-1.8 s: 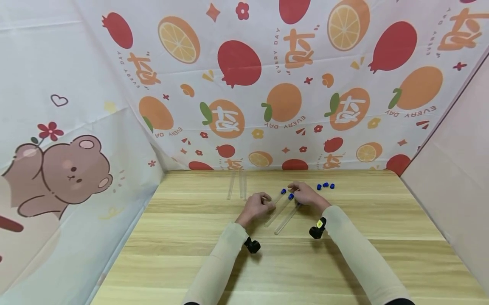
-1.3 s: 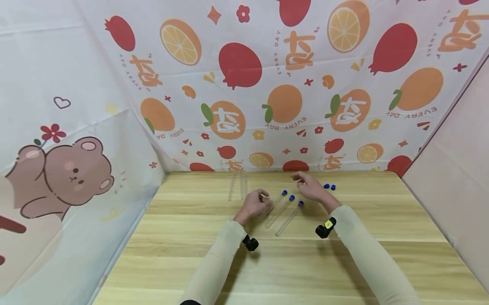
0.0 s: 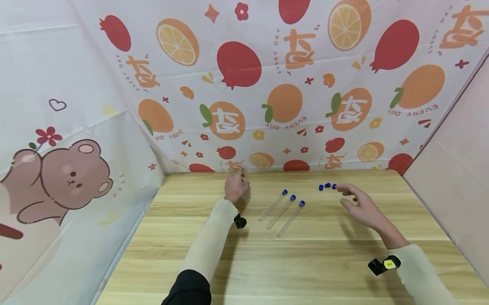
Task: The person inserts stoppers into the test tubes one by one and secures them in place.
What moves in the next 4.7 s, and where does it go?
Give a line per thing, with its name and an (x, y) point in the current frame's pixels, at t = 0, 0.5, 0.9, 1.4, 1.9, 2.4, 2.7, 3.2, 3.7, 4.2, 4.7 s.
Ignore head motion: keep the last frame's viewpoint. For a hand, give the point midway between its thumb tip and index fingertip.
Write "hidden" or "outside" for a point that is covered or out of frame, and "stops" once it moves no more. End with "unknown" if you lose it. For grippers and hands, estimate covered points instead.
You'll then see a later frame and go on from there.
clear test tube: hidden hidden hidden hidden (250, 182) (250, 185) (250, 186) (254, 188) (259, 191) (262, 196) (265, 201)
left hand: (233, 179) (236, 182) (234, 182) (233, 179) (237, 177) (240, 178) (240, 179) (245, 183) (250, 184) (252, 186) (256, 189)
right hand: (326, 193) (334, 199) (338, 201) (337, 197) (335, 193) (328, 189) (323, 186) (316, 184) (312, 184) (310, 186) (309, 188)

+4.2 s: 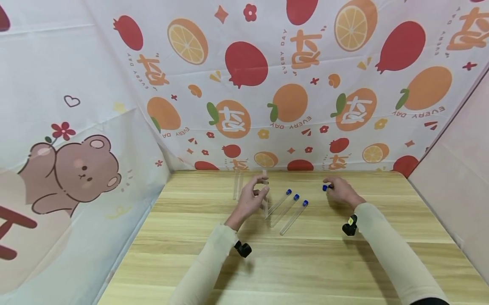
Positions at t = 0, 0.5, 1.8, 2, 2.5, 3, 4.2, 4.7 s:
clear test tube: (266, 193) (268, 198) (272, 203) (272, 204) (273, 204) (275, 207) (279, 209) (279, 208)
blue stopper: (325, 188) (326, 187) (323, 176) (320, 174) (310, 170) (302, 166) (292, 170) (289, 173)
left hand: (256, 183) (260, 187) (264, 190) (265, 190) (266, 193) (269, 193) (273, 195) (274, 194)
right hand: (314, 186) (312, 188) (308, 178) (305, 175) (297, 167) (289, 165) (279, 168) (277, 171)

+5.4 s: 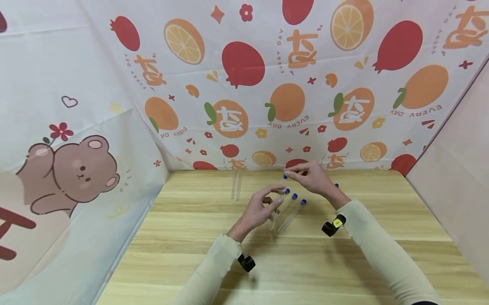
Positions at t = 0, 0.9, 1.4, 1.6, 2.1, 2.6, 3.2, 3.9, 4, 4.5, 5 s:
clear test tube: (277, 208) (278, 208) (279, 207) (280, 207) (279, 207) (282, 208) (278, 198) (268, 190) (269, 189) (268, 189) (265, 194)
left hand: (271, 194) (273, 193) (275, 195) (275, 196) (275, 196) (276, 196) (267, 193) (251, 200) (249, 200) (246, 204) (245, 206)
right hand: (272, 173) (274, 177) (276, 180) (276, 182) (276, 184) (278, 186) (273, 175) (270, 169) (269, 169) (270, 173) (272, 182)

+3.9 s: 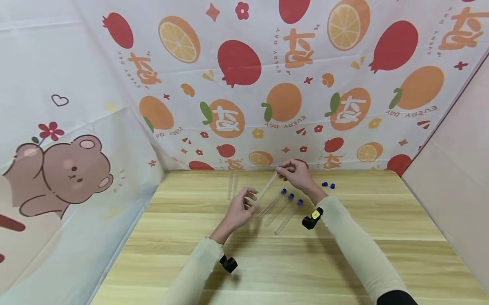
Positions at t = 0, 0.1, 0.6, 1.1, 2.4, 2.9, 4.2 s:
clear test tube: (264, 190) (264, 189) (264, 189) (262, 194) (264, 199) stops
blue stopper: (279, 173) (279, 173) (277, 173) (275, 178) (277, 184) stops
left hand: (246, 199) (245, 200) (242, 204) (240, 206) stops
right hand: (266, 169) (266, 169) (266, 173) (268, 181) (269, 186) (270, 185) (282, 177)

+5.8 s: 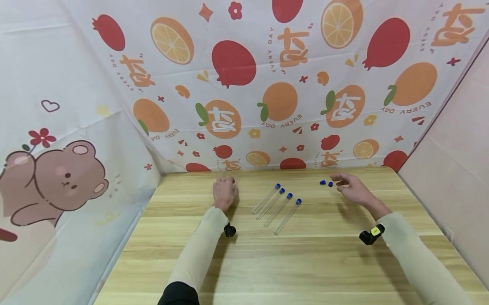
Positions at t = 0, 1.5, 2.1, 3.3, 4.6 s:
clear test tube: hidden (249, 180) (256, 198) (266, 200) (263, 205)
left hand: (222, 185) (236, 183) (245, 185) (256, 194) (251, 193)

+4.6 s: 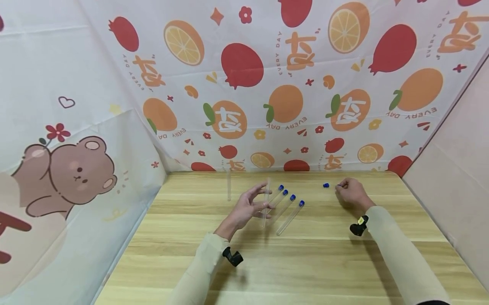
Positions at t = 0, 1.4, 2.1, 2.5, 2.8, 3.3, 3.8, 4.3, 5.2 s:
blue stopper: (337, 186) (332, 172) (316, 167) (310, 167) (305, 164) (296, 162) (292, 161) (286, 162) (279, 170)
right hand: (326, 189) (319, 171) (302, 167) (295, 167) (291, 164) (284, 164) (279, 161) (274, 161) (266, 169)

